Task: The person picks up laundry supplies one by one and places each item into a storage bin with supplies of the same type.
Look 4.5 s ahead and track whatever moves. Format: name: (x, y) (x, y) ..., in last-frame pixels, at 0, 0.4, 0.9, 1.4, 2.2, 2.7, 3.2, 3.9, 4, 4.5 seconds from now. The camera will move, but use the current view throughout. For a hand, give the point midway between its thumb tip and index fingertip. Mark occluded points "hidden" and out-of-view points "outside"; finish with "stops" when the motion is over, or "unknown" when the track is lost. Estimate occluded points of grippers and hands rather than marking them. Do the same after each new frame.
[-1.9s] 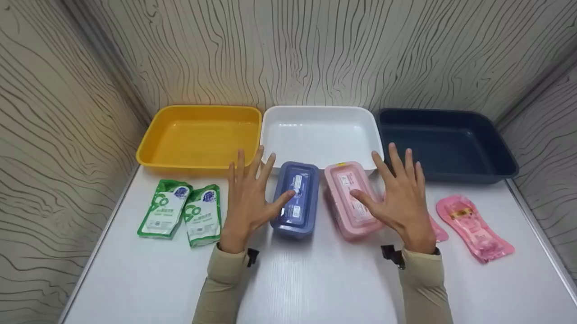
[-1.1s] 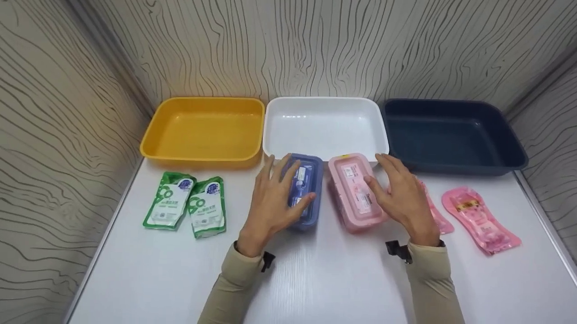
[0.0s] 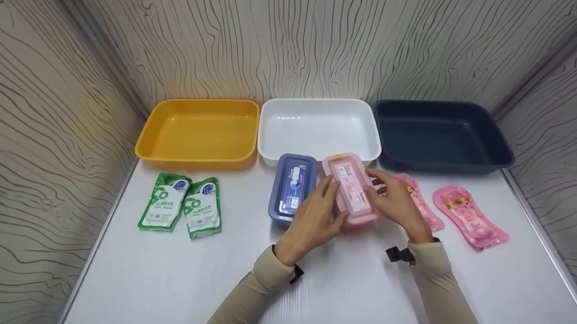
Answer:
pink lidded plastic box: (350, 189) (351, 188) (355, 190) (356, 191) (359, 190) (362, 182) (361, 169) (359, 156) (359, 154) (360, 144)
left hand: (350, 204) (351, 205) (349, 200) (349, 201) (351, 200) (352, 190) (346, 180) (345, 163) (345, 161) (343, 151)
right hand: (372, 187) (373, 189) (376, 191) (376, 196) (380, 196) (385, 189) (385, 178) (384, 163) (384, 161) (384, 153)

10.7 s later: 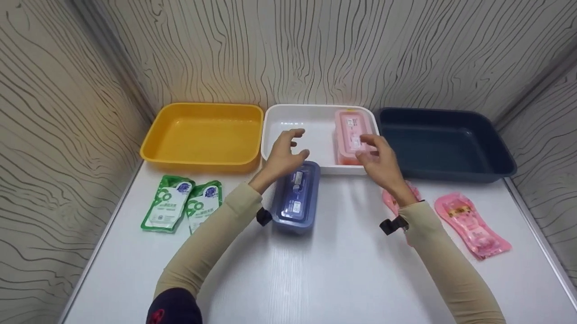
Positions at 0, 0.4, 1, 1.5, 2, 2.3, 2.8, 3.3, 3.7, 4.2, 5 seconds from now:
blue lidded plastic box: (296, 196) (296, 196) (296, 196) (295, 195) (295, 195) (295, 195) (296, 194) (298, 194) (302, 188) (305, 178) (310, 155)

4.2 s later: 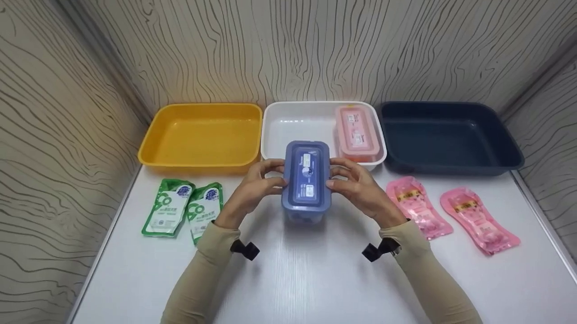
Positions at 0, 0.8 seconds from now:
blue lidded plastic box: (307, 178) (311, 154)
left hand: (293, 180) (297, 158)
right hand: (334, 181) (338, 161)

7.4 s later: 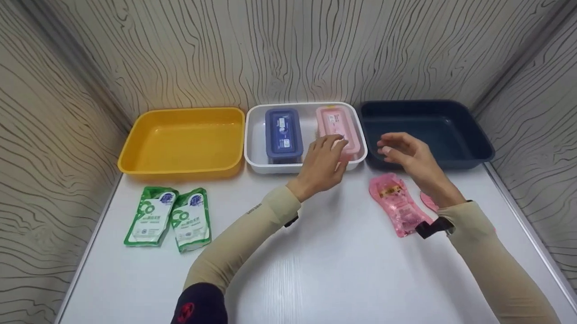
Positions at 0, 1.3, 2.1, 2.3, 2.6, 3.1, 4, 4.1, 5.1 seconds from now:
pink detergent pouch: (431, 201) (431, 201) (459, 216) (460, 216) (463, 217) (458, 204) (445, 159) (442, 155) (417, 132)

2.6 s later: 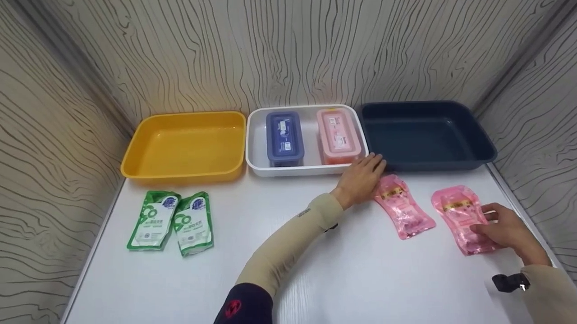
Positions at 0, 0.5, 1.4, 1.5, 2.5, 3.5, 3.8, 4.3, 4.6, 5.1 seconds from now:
pink detergent pouch: (464, 219) (459, 205) (444, 160) (441, 157) (416, 133) (395, 136) (390, 137) (388, 139) (386, 139) (383, 141)
right hand: (483, 226) (484, 210) (468, 165) (466, 163) (440, 143) (419, 145) (416, 145) (411, 146) (409, 149) (404, 154)

